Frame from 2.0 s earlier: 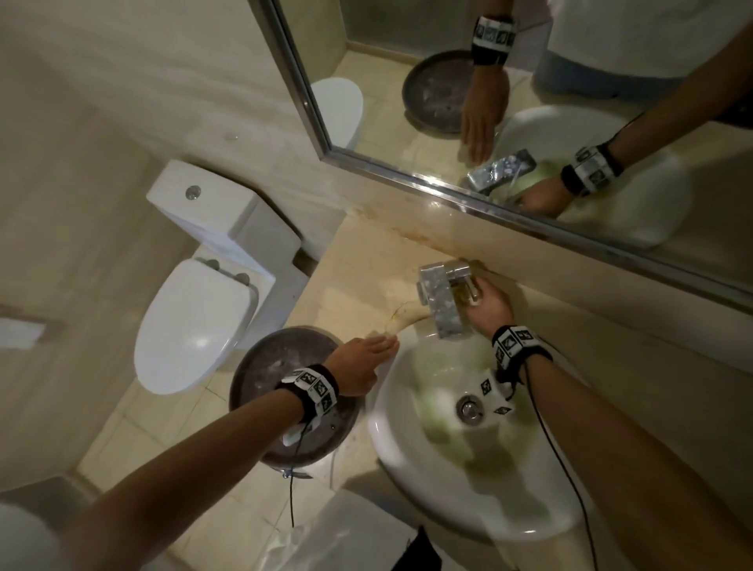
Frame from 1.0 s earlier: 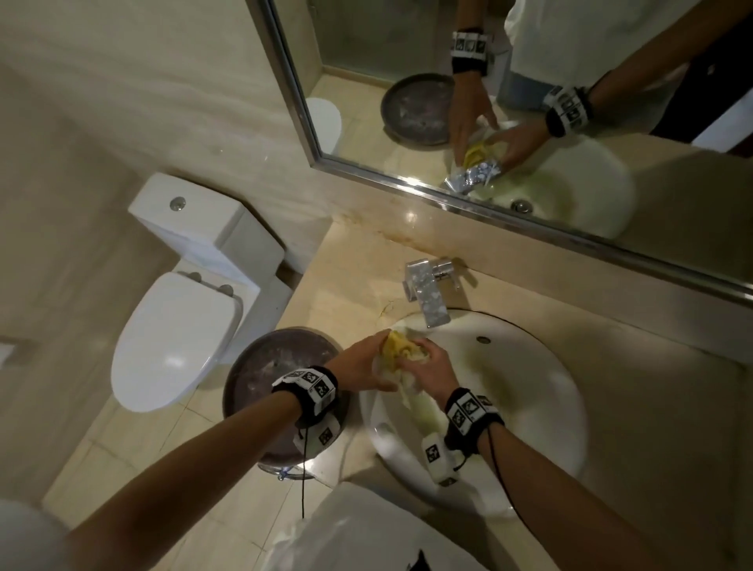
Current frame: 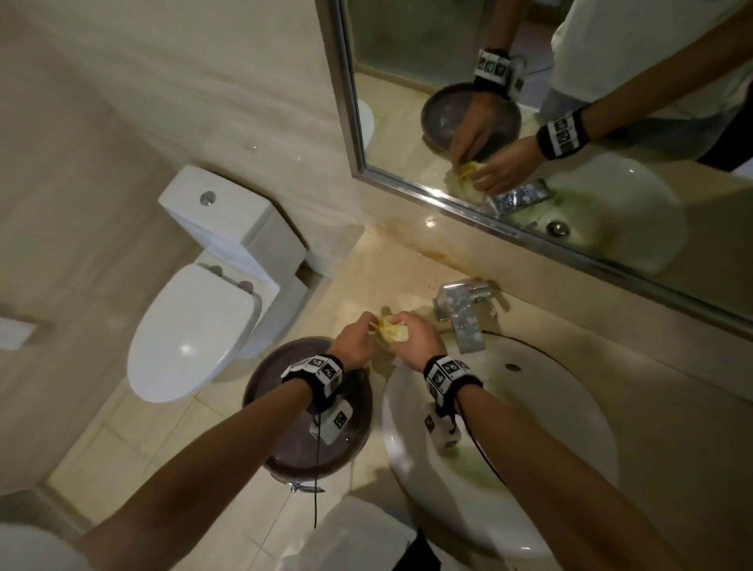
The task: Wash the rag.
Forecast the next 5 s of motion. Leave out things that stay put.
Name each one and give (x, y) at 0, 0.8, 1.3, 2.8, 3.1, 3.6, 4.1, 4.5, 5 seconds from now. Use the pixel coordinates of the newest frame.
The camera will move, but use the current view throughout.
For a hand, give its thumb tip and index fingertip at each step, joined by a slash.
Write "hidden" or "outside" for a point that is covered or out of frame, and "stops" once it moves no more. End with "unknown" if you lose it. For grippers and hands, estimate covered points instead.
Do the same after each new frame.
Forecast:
pale yellow rag: (391, 332) (505, 405) (559, 417) (569, 446) (570, 451) (624, 437) (631, 441) (646, 453) (619, 472)
left hand: (376, 336)/(377, 325) (461, 379)/(472, 366) (500, 359)/(510, 345) (573, 422)/(565, 418) (616, 417)/(605, 401) (583, 386)/(627, 366) (580, 438)/(562, 417) (561, 465)/(535, 423) (573, 411)/(589, 420)
right hand: (385, 343)/(390, 325) (504, 412)/(517, 397) (565, 432)/(576, 415) (578, 431)/(590, 425) (615, 436)/(623, 410) (648, 411)/(659, 413) outside/(706, 408) outside/(749, 415) (728, 408)/(719, 392)

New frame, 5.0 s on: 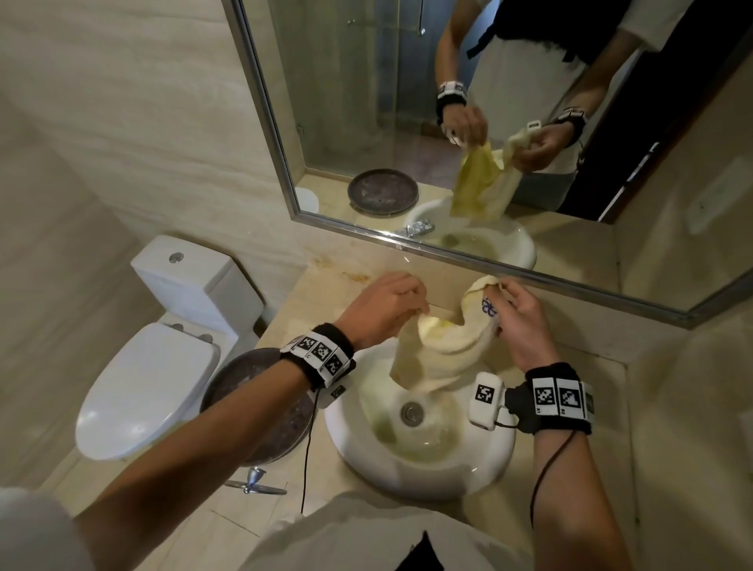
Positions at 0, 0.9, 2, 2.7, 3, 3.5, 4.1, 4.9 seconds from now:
pale yellow rag: (447, 341) (447, 332) (441, 325) (434, 331) (442, 331) (434, 346) (441, 370) (436, 373)
left hand: (416, 309)/(424, 311) (433, 356)/(430, 317) (409, 332)/(412, 313) (430, 329)/(416, 275) (433, 359)/(432, 332) (432, 378)/(427, 371) (430, 403)/(430, 385) (428, 395)/(422, 381)
right hand: (487, 286)/(483, 280) (450, 303)/(450, 303) (466, 294)/(465, 289) (414, 317)/(419, 307) (438, 306)/(436, 287) (441, 300)/(443, 322) (454, 325)/(450, 350) (445, 346)/(442, 352)

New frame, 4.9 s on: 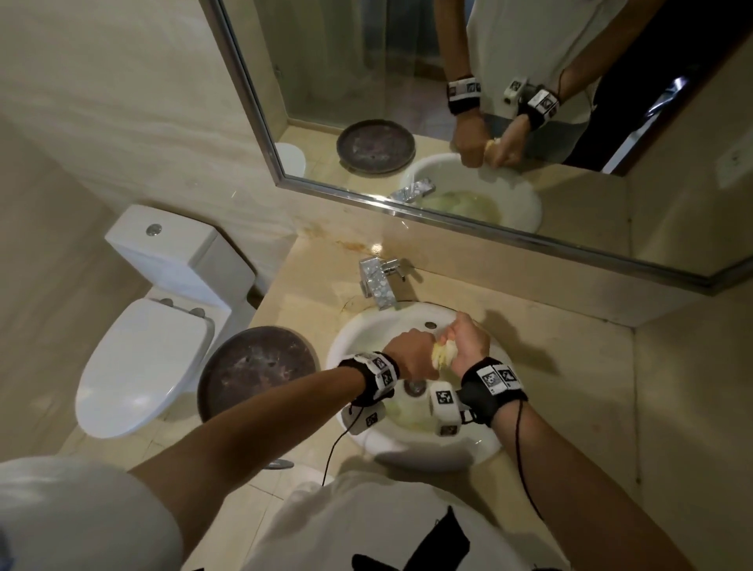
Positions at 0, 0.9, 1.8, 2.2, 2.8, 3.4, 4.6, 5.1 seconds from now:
pale yellow rag: (444, 353) (421, 352) (433, 354) (436, 359) (444, 364) (464, 371) (405, 335) (386, 323)
left hand: (435, 375)/(428, 360) (426, 371)/(434, 355) (423, 366)/(421, 339) (420, 366)/(425, 348) (429, 373)/(432, 347) (409, 295)/(413, 294) (402, 269)/(399, 272) (388, 334)/(383, 331)
right hand: (453, 324)/(450, 332) (425, 285)/(446, 325) (448, 326)/(456, 334) unknown

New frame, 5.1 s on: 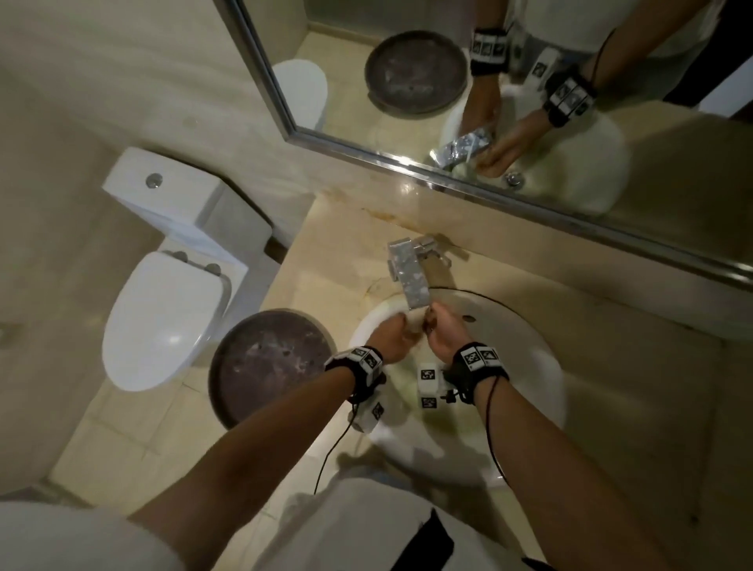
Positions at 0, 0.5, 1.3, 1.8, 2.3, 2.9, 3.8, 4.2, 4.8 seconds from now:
pale yellow rag: (416, 318) (409, 318) (415, 315) (421, 325) (415, 335) (426, 340) (423, 335) (414, 334) (423, 348)
left hand: (419, 336)/(413, 329) (412, 332)/(411, 308) (413, 306)/(394, 295) (425, 330)/(420, 333) (403, 334)/(402, 341) (425, 321)/(423, 329) (411, 314)/(418, 323) (423, 349)/(421, 333) (423, 314)/(432, 340)
right hand: (426, 306)/(417, 302) (407, 318)/(416, 313) (433, 346)/(426, 322) (416, 316)/(434, 308) (418, 335)/(435, 322) (442, 324)/(446, 330) (438, 306)/(426, 330) (421, 309)/(425, 325) (434, 323)/(426, 324)

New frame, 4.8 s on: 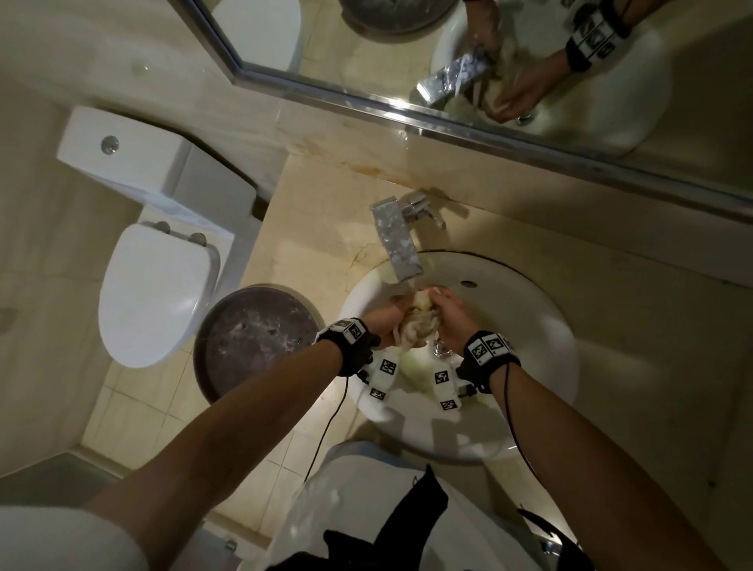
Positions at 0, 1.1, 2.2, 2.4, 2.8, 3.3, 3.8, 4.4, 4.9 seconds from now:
pale yellow rag: (418, 320) (428, 309) (412, 312) (411, 318) (415, 311) (419, 308) (411, 302) (411, 309) (420, 308)
left hand: (416, 284)/(427, 310) (419, 287)/(421, 294) (417, 291)/(416, 301) (413, 293)/(415, 301) (411, 295)/(423, 300) (411, 294)/(418, 308) (406, 283)/(422, 289) (419, 285)/(430, 296) (428, 297)/(430, 303)
right hand: (430, 291)/(421, 293) (436, 290)/(426, 304) (419, 288)/(415, 296) (422, 290)/(420, 293) (420, 281)/(415, 291) (425, 300)/(434, 289) (417, 283)/(409, 289) (418, 276)/(412, 286) (427, 285)/(443, 282)

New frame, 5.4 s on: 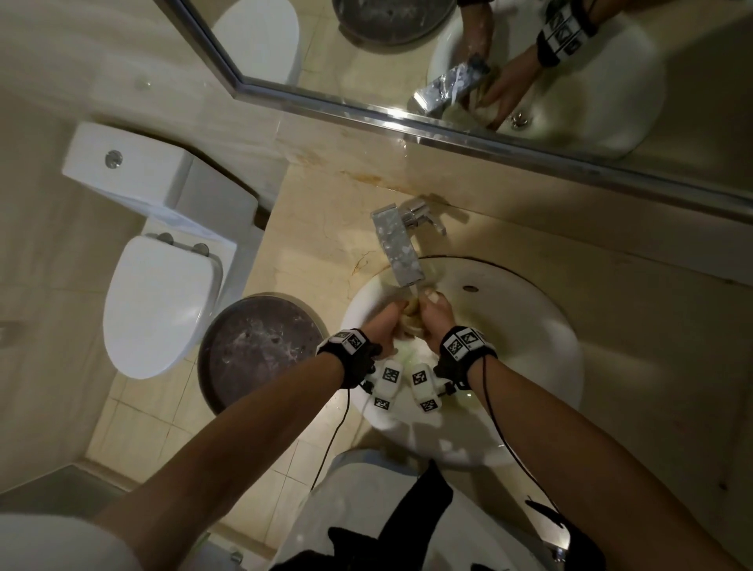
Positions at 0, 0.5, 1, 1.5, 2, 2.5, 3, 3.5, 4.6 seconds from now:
left hand: (410, 308)/(418, 319) (418, 299)/(432, 316) (422, 329)/(425, 317) (409, 336)/(424, 315) (424, 289)/(431, 302) (437, 282)/(437, 317) (413, 308)/(423, 312) (395, 289)/(419, 313) (416, 320)/(418, 318)
right hand: (416, 307)/(413, 309) (415, 284)/(410, 310) (432, 290)/(429, 297) (413, 291)/(416, 294) (434, 279)/(415, 296) (435, 281)/(422, 298) (438, 286)/(433, 303) (413, 289)/(406, 294) (417, 318)/(437, 303)

